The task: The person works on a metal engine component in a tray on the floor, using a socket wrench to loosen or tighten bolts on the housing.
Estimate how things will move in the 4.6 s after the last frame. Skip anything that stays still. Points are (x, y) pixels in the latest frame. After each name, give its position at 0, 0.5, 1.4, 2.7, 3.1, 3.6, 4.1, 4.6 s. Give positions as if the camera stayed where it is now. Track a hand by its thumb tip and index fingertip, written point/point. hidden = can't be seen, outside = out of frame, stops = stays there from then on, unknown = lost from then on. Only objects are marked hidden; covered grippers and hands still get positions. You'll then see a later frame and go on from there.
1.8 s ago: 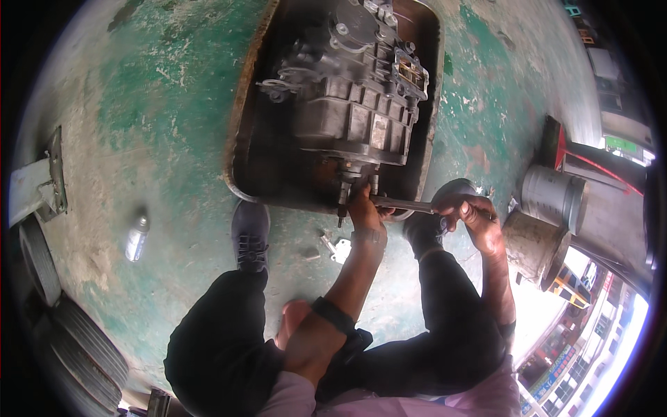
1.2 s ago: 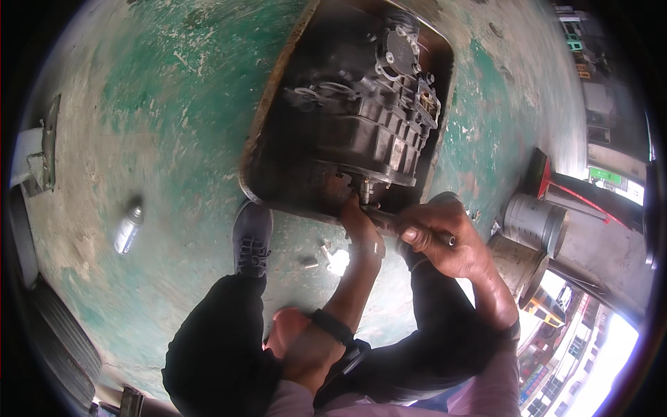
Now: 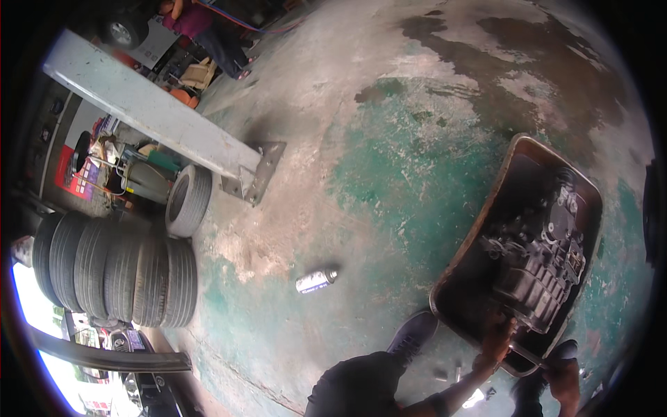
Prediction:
long steel ratchet wrench: (532, 358) (524, 350) (516, 332) (523, 354) (512, 355) (528, 349) stops
left hand: (514, 319)/(512, 328) (513, 318)/(508, 324) (501, 310)/(505, 329) (500, 317)/(502, 318) (498, 315)/(498, 319) (507, 316)/(502, 317) (500, 312)/(499, 314) (495, 313)/(498, 312)
right hand: (547, 376)/(546, 367) (529, 362)/(535, 361) (505, 359)/(504, 357) (532, 372)/(538, 365) (531, 373)/(538, 363) (533, 360)/(539, 358) (532, 375)/(537, 364) (550, 369)/(552, 353)

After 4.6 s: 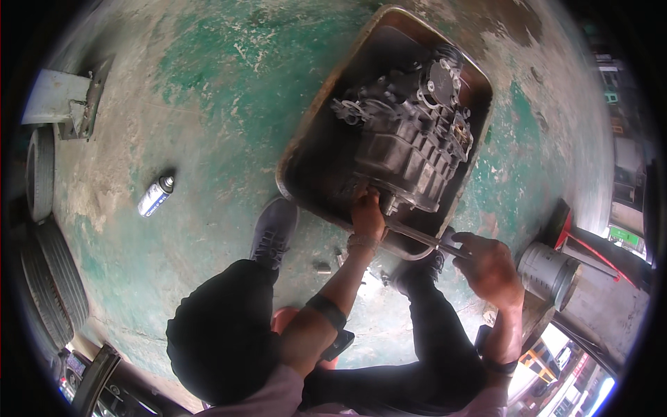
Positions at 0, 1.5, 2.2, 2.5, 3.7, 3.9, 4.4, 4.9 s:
long steel ratchet wrench: (425, 239) (426, 234) (415, 229) (418, 237) (421, 234) (421, 238) (415, 228) (417, 234)
right hand: (460, 260)/(459, 241) (449, 251)/(452, 229) (431, 246)/(435, 232) (444, 264)/(453, 247) (439, 256)/(445, 245) (450, 262)/(454, 245) (439, 244)/(447, 235) (444, 253)/(445, 235)

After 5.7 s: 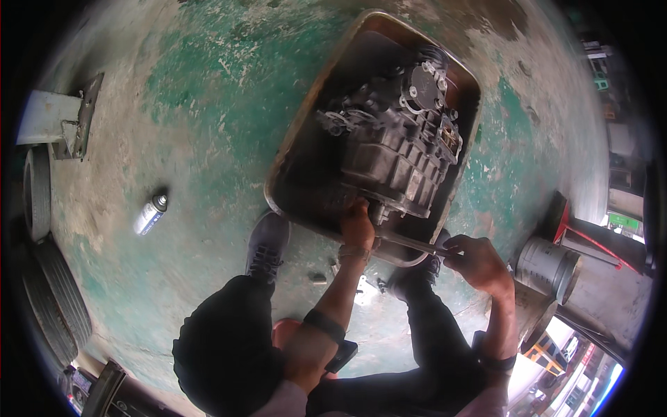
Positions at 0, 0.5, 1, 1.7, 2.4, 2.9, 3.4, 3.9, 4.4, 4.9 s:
long steel ratchet wrench: (416, 244) (411, 238) (416, 251) (415, 240) (415, 248) (430, 234) (401, 229) (407, 235) (416, 244) (398, 222)
left hand: (363, 207)/(365, 209) (374, 201)/(372, 203) (359, 201)/(368, 206) (368, 202)/(372, 211) (360, 202)/(370, 208) (348, 185)/(359, 186) (348, 167)/(336, 164) (316, 179)/(316, 173) (312, 179)/(312, 168) (325, 186)/(325, 172)
right hand: (448, 263)/(448, 252) (423, 247)/(431, 239) (443, 276)/(439, 255) (437, 252)/(441, 241) (449, 271)/(448, 249) (439, 239)/(445, 233) (415, 248)/(421, 234) (406, 260)/(405, 248) (414, 247)/(411, 241) (416, 242)/(421, 231)

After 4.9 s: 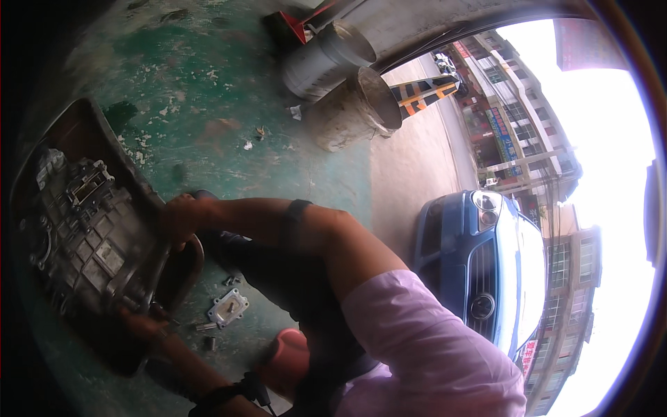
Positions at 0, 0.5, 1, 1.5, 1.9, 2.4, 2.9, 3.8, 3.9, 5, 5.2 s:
long steel ratchet wrench: (155, 266) (126, 304) (129, 301) (142, 279) (143, 277) (143, 279) (144, 280) (130, 341) (127, 345) (179, 249) (156, 281)
left hand: (130, 309)/(119, 302) (127, 308)/(116, 302) (131, 311)/(117, 302) (122, 324)/(112, 317) (121, 313)/(118, 308) (120, 311)/(122, 304) (114, 319)/(120, 307) (125, 308)/(133, 295) (126, 307)/(133, 293) (131, 284)/(141, 280) (140, 290)/(144, 284)
right hand: (180, 250)/(174, 236) (128, 295)/(122, 290) (127, 291)/(126, 283) (151, 260)/(154, 251) (143, 263)/(141, 248) (120, 361)/(128, 348) (149, 263)/(152, 260) (144, 340)/(129, 336) (145, 345)/(131, 343) (180, 217)/(182, 217) (160, 249)/(158, 242)

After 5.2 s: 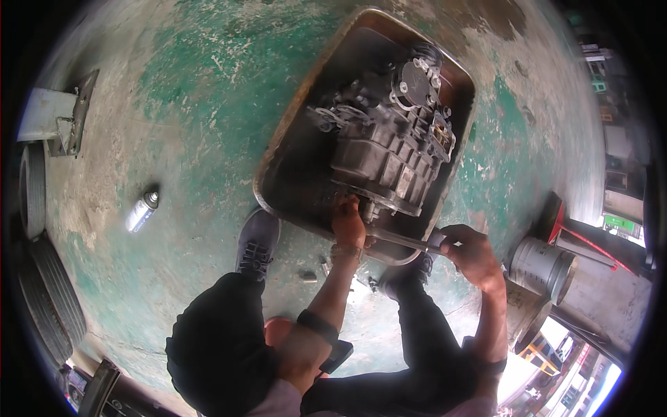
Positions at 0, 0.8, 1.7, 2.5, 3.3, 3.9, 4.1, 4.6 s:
right hand: (444, 246)/(444, 240) (460, 230)/(453, 228) (435, 248)/(432, 246) (446, 236)/(440, 235) (407, 259)/(411, 251) (454, 243)/(448, 243) (450, 243)/(449, 250) (438, 257)/(440, 246)

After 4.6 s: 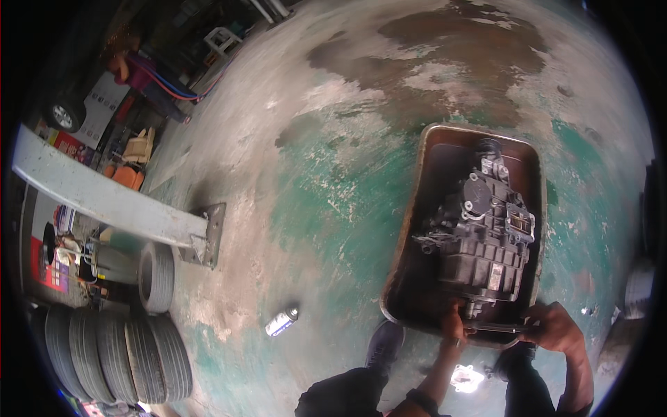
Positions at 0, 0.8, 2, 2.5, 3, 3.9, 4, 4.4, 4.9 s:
right hand: (525, 331)/(527, 321) (519, 337)/(524, 325) (522, 339)/(521, 330) (515, 342)/(522, 333) (514, 350)/(508, 330) (516, 341)/(521, 330) (517, 347)/(521, 331) (516, 349)/(508, 330) (519, 335)/(522, 329)

